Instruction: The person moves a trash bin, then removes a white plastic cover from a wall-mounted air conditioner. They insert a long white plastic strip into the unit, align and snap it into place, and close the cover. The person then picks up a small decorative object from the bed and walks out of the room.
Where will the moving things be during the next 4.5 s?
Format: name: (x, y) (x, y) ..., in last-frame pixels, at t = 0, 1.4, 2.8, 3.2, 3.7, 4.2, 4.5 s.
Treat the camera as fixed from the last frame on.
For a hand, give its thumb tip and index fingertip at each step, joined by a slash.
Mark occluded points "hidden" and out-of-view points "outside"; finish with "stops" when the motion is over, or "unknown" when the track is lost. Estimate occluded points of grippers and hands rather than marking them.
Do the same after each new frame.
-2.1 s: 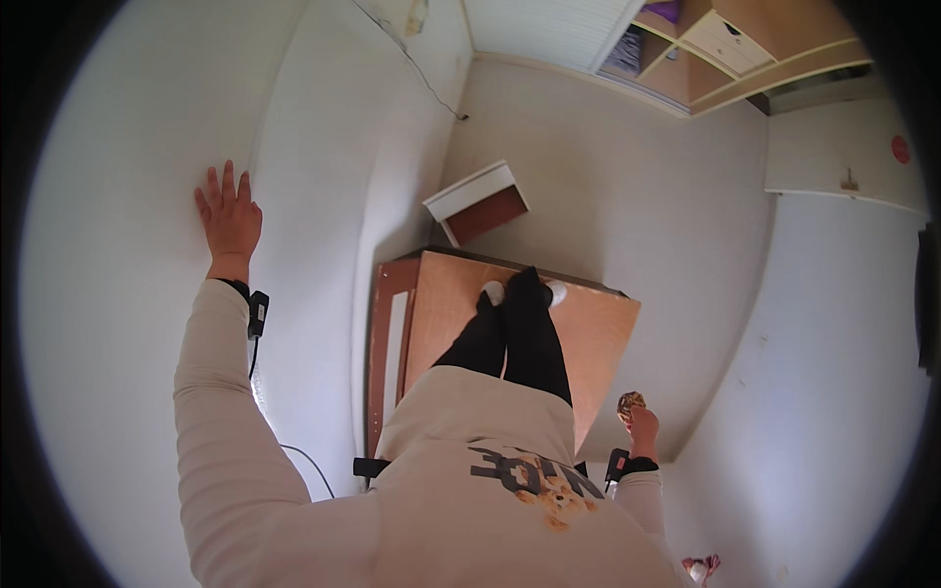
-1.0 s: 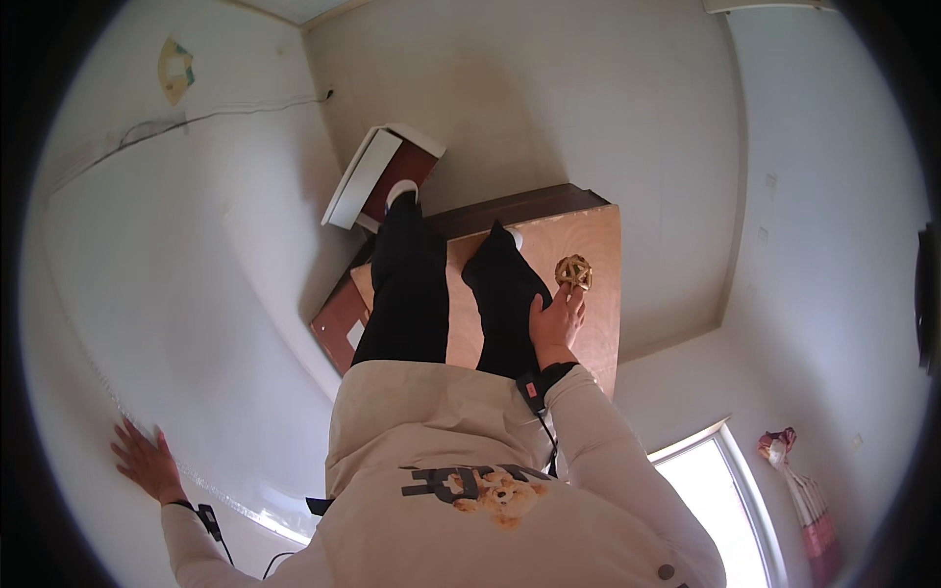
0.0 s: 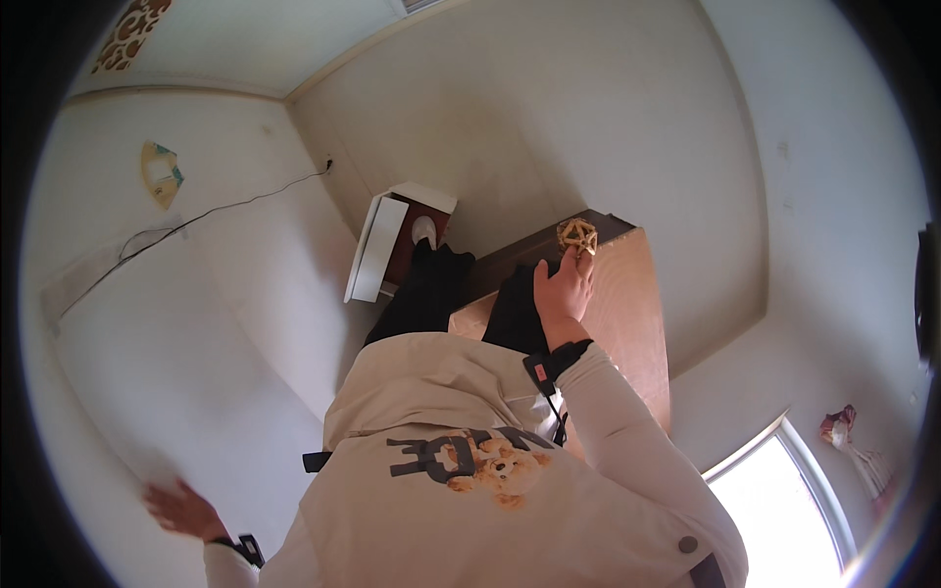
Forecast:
woven wooden decorative ball: (576, 238) (613, 124) (686, 45) outside hidden hidden hidden
left hand: (180, 476)/(150, 480) (310, 178)/(292, 179) outside outside outside unknown
right hand: (547, 261)/(577, 244) (616, 119)/(617, 124) (696, 54)/(694, 57) outside unknown

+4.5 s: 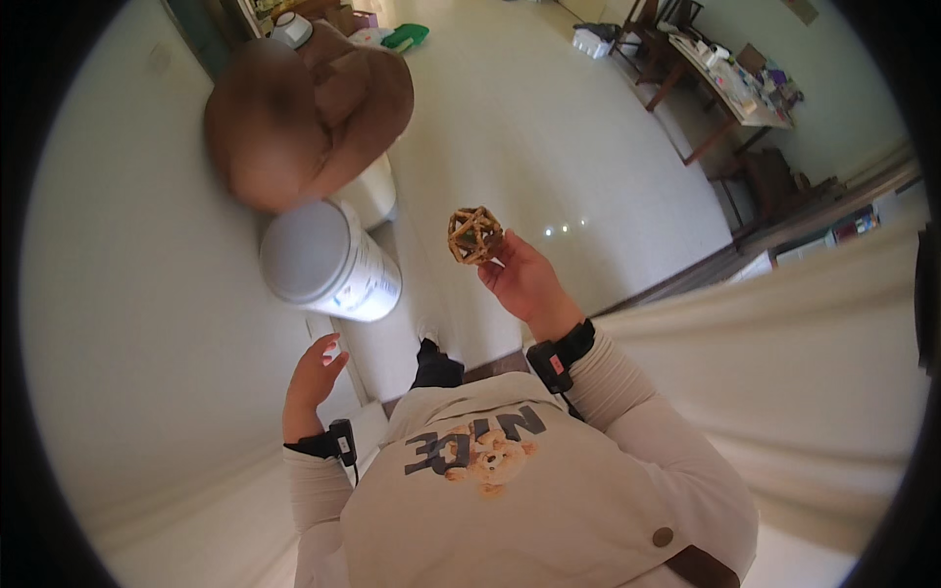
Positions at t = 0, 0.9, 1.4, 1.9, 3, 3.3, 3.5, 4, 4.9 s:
woven wooden decorative ball: (475, 235) (620, 130) (608, 106) hidden (593, 8) outside outside outside hidden
left hand: (345, 348)/(335, 329) (431, 136)/(426, 141) (444, 76)/(439, 80) (486, 22)/(484, 26) outside outside outside outside outside
right hand: (513, 227)/(494, 228) (615, 108)/(616, 114) (604, 89)/(604, 90) (618, 80)/(620, 85) outside/(592, 0) outside outside outside outside

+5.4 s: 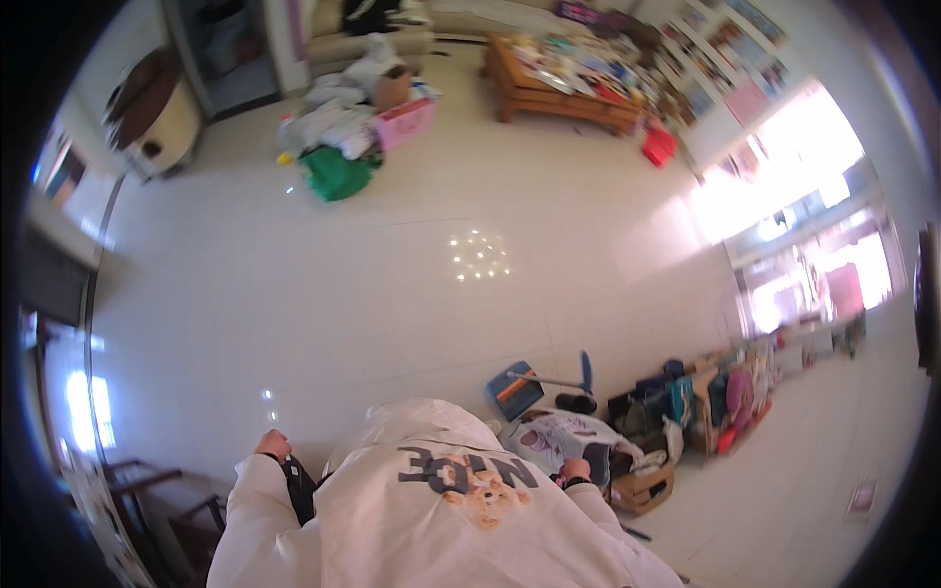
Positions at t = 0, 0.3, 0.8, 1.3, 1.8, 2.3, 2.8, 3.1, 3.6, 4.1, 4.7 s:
blue long-handled dustpan: (515, 390) (515, 390) (515, 390) (515, 390) (515, 390) (515, 390) (515, 390) (516, 382) (507, 374) (408, 354) (242, 306)
blue-handled broom: (584, 510) (584, 510) (584, 510) (584, 510) (584, 510) (584, 510) (584, 510) (579, 506) (541, 516) (472, 422) (381, 273)
left hand: (287, 450)/(284, 448) (267, 460)/(263, 457) (267, 481)/(271, 481) (209, 416)/(206, 410) (225, 315)/(225, 318) (438, 359)/(444, 348) (564, 374)/(580, 354) (551, 373)/(556, 367) (495, 381)/(498, 378) (318, 400)/(305, 393) (169, 363)/(170, 373)
right hand: (561, 471)/(563, 468) (525, 425)/(529, 422) (447, 298)/(451, 297) (419, 335)/(422, 332) (424, 533)/(425, 532) (497, 566)/(496, 566) (620, 526)/(618, 526) (635, 518)/(632, 521) (561, 541)/(562, 539) (535, 484)/(538, 486) (389, 271)/(392, 273)

